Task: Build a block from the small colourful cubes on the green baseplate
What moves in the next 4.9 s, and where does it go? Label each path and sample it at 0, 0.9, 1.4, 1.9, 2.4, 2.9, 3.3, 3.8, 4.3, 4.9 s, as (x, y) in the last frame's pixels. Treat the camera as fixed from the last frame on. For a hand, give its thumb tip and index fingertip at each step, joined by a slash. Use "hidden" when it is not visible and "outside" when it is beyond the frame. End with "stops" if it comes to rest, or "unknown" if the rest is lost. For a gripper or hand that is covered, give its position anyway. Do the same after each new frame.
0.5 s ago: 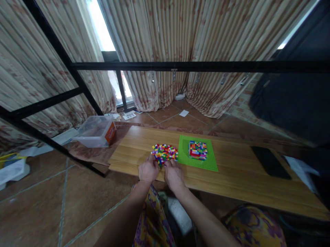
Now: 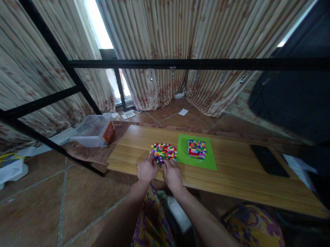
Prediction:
small white cube: hidden (173, 162) (175, 163) (179, 161) (180, 161) (178, 160) (170, 161) hidden hidden hidden
small blue cube: hidden hidden hidden hidden hidden hidden hidden hidden (171, 166) (199, 163)
right hand: (164, 165)/(161, 164) (174, 165)/(172, 162) (176, 165)/(172, 163) (179, 163)/(177, 160) (180, 161)/(177, 160) (179, 161)/(176, 158) (171, 162)/(169, 157) (170, 167)/(169, 166) (167, 165)/(165, 165) (201, 163)/(197, 161)

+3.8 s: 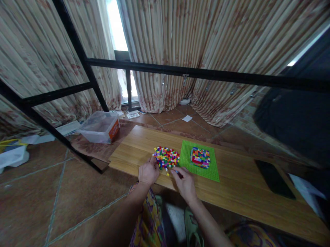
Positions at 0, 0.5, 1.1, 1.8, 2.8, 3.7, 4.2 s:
small blue cube: hidden (174, 171) (202, 172) (202, 158) (203, 160) hidden hidden
right hand: (173, 172)/(171, 171) (170, 170)/(168, 169) (205, 172)/(200, 169) (203, 161)/(198, 161) (203, 164)/(198, 162) (176, 170)/(172, 170) (171, 169)/(170, 172)

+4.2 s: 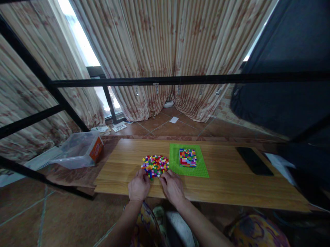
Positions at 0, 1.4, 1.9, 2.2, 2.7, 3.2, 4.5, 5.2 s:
small purple cube: (161, 176) (187, 161) (187, 161) hidden hidden hidden hidden hidden
small yellow cube: hidden hidden hidden hidden hidden hidden (167, 171) (183, 160)
right hand: (161, 178)/(161, 181) (188, 161)/(187, 160) (187, 161)/(187, 159) (184, 168)/(183, 165) (164, 174)/(164, 176) (167, 174)/(163, 175) (168, 172)/(163, 173) (185, 162)/(182, 162)

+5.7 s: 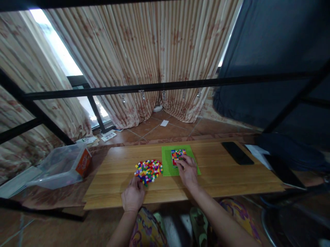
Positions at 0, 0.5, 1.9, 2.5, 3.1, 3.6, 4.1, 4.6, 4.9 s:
right hand: (178, 163)/(175, 163) (179, 165)/(176, 163) (154, 169)/(152, 164) (161, 179)/(158, 172) (161, 178)/(158, 173) (160, 177)/(157, 178) (160, 176)/(154, 175) (177, 164)/(174, 163) (177, 163)/(174, 163)

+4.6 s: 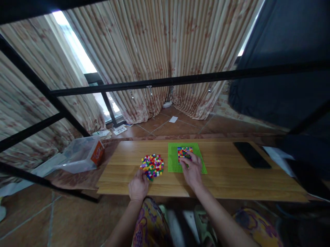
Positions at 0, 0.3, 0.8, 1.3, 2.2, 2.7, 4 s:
right hand: (182, 160)/(180, 160) (182, 159)/(180, 159) (183, 158)/(181, 157) (183, 159)/(181, 160) (162, 178)/(158, 177) (160, 175)/(158, 175) (165, 169)/(160, 168)

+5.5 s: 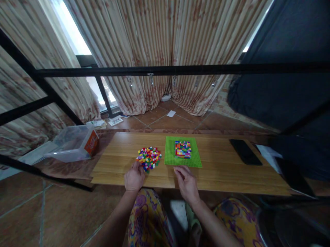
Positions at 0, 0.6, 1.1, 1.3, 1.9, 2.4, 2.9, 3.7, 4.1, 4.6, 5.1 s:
green baseplate with colourful block: (183, 151) (183, 151) (183, 151) (183, 151) (183, 151) (183, 151) (183, 151) (191, 156) (190, 158) (192, 158) (190, 161)
small building cube: (175, 169) (177, 152) (176, 153) (176, 152) (177, 152) (177, 152) hidden hidden hidden hidden hidden
right hand: (178, 172)/(173, 170) (178, 153)/(176, 153) (178, 153)/(176, 153) (179, 153)/(176, 153) (178, 151)/(177, 152) (178, 152)/(175, 154) (187, 148)/(184, 142) (184, 152)/(187, 148) (192, 149)/(192, 150) (191, 150)/(188, 145) (189, 151)/(188, 147)

